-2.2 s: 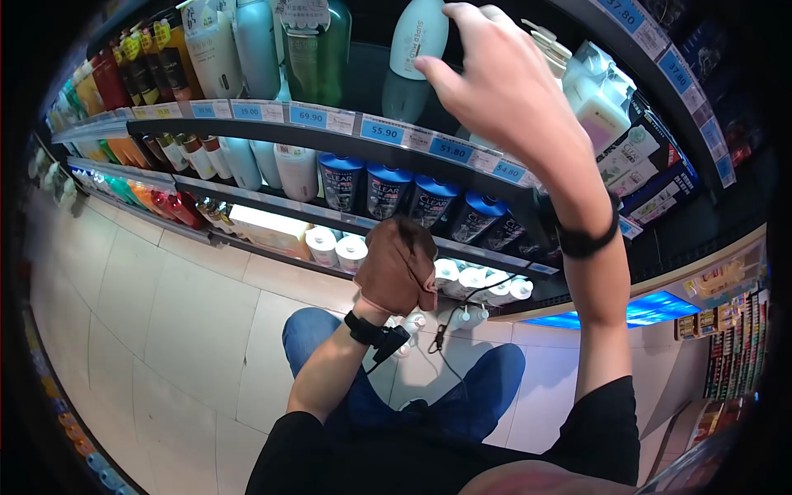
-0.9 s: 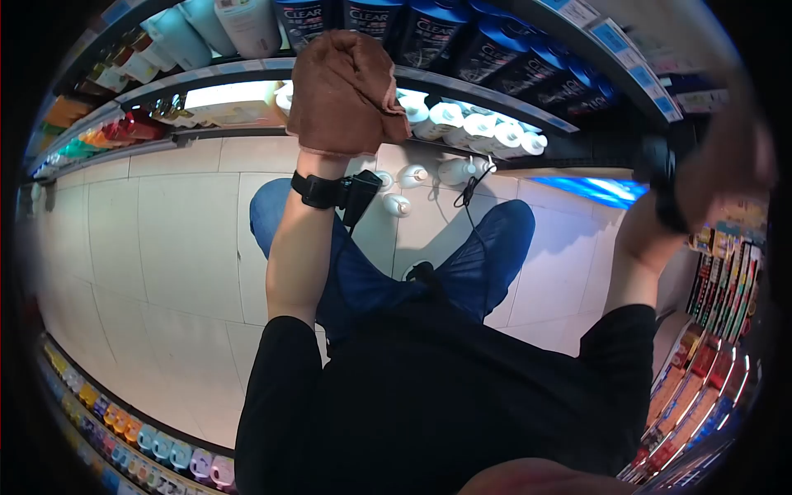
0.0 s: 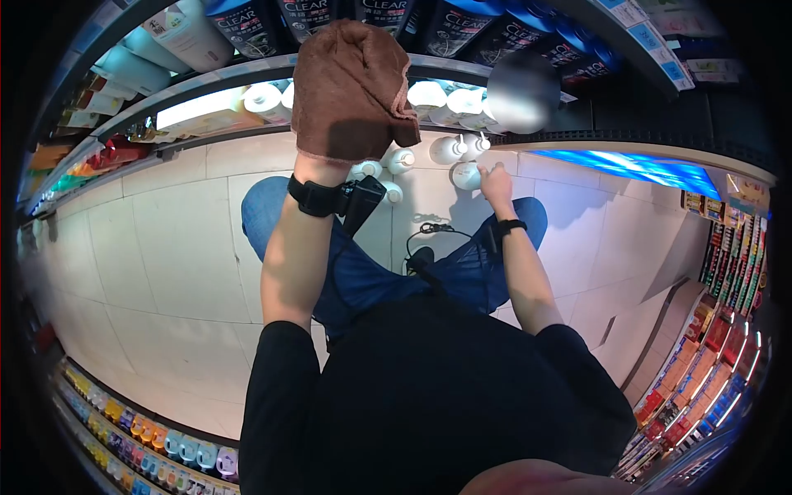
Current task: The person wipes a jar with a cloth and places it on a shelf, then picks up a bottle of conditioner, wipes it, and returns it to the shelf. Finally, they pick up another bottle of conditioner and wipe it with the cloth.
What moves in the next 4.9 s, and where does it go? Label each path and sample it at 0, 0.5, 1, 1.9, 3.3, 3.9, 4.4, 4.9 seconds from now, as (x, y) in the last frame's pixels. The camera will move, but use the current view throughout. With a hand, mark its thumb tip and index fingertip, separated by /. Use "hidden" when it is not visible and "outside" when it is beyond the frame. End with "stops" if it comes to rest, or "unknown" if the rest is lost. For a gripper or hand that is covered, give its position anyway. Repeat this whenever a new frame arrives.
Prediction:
brown cloth: (353, 93) (318, 137) (335, 254) (356, 167) (370, 194) (402, 246) (392, 267) (379, 223)
white Super Mild pump bottle: (391, 193) (391, 193) (391, 194) (490, 243) (469, 233) (480, 233) (485, 252) (471, 223)
left hand: (418, 104)/(394, 67) (374, 157)/(400, 94) (421, 246)/(370, 180) (397, 189)/(404, 193) (384, 254)/(403, 234) (440, 267)/(455, 211) (422, 255)/(422, 204) (419, 232)/(419, 192)
right hand: (480, 166)/(495, 169) (449, 175)/(467, 162) (384, 195)/(398, 175) (508, 282)/(529, 279) (502, 221)/(491, 211) (491, 225)/(509, 200) (490, 260)/(495, 211) (514, 218)/(495, 196)

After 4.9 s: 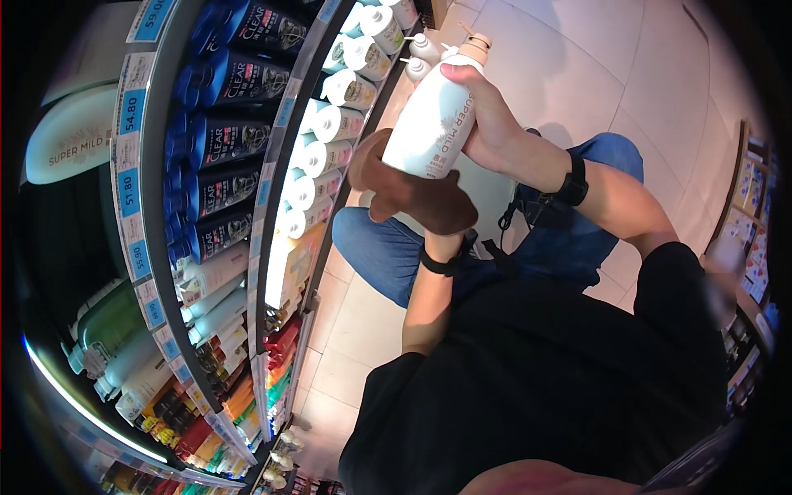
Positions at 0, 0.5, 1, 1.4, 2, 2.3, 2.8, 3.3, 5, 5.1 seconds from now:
brown cloth: (415, 196) (431, 190) (447, 190) (444, 180) (425, 170) (431, 174) (433, 190) (403, 166) (420, 194) (417, 186)
white Super Mild pump bottle: (433, 120) (450, 112) (454, 110) (449, 102) (455, 99) (454, 105) (464, 113) (447, 148) (419, 117) (418, 116)
left hand: (446, 161)/(403, 145) (460, 159)/(419, 141) (475, 150)/(409, 132) (472, 133)/(401, 128) (484, 153)/(437, 109) (491, 163)/(458, 115) (474, 198)/(453, 162) (466, 181)/(435, 163) (426, 177)/(399, 159) (462, 164)/(402, 145)
right hand: (445, 70)/(423, 76) (454, 66)/(441, 74) (469, 55)/(438, 64) (465, 45)/(444, 58) (459, 52)/(447, 56) (460, 54)/(444, 65) (452, 52)/(428, 77) (418, 109)/(408, 104) (414, 86)/(403, 95) (414, 91)/(406, 88)

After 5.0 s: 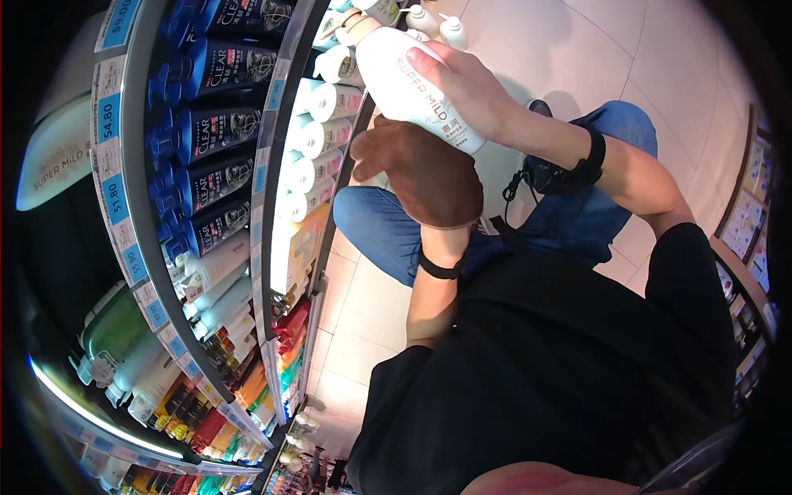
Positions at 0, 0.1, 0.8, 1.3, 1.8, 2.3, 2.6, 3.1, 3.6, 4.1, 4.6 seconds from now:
brown cloth: (423, 171) (418, 164) (346, 127) (393, 130) (445, 163) (420, 138) (375, 140) (374, 144) (440, 157) (447, 164) (418, 153)
white Super Mild pump bottle: (416, 89) (415, 88) (416, 120) (428, 93) (432, 53) (436, 57) (424, 100) (424, 104) (443, 57) (433, 54) (415, 87)
left hand: (429, 153)/(399, 135) (466, 138)/(400, 120) (399, 96)/(336, 59) (430, 115)/(377, 63) (496, 186)/(487, 158) (465, 142)/(409, 79) (433, 130)/(357, 69) (436, 130)/(350, 71) (488, 123)/(406, 70) (494, 176)/(493, 149) (447, 85)/(411, 49)
right hand: (408, 56)/(398, 66) (407, 60)/(400, 59) (402, 103)/(398, 73) (414, 75)/(412, 55) (426, 20)/(409, 25) (426, 20)/(395, 31) (411, 87)/(388, 71) (411, 91)/(390, 71) outside/(410, 15) (446, 1)/(395, 36) (420, 74)/(376, 54)

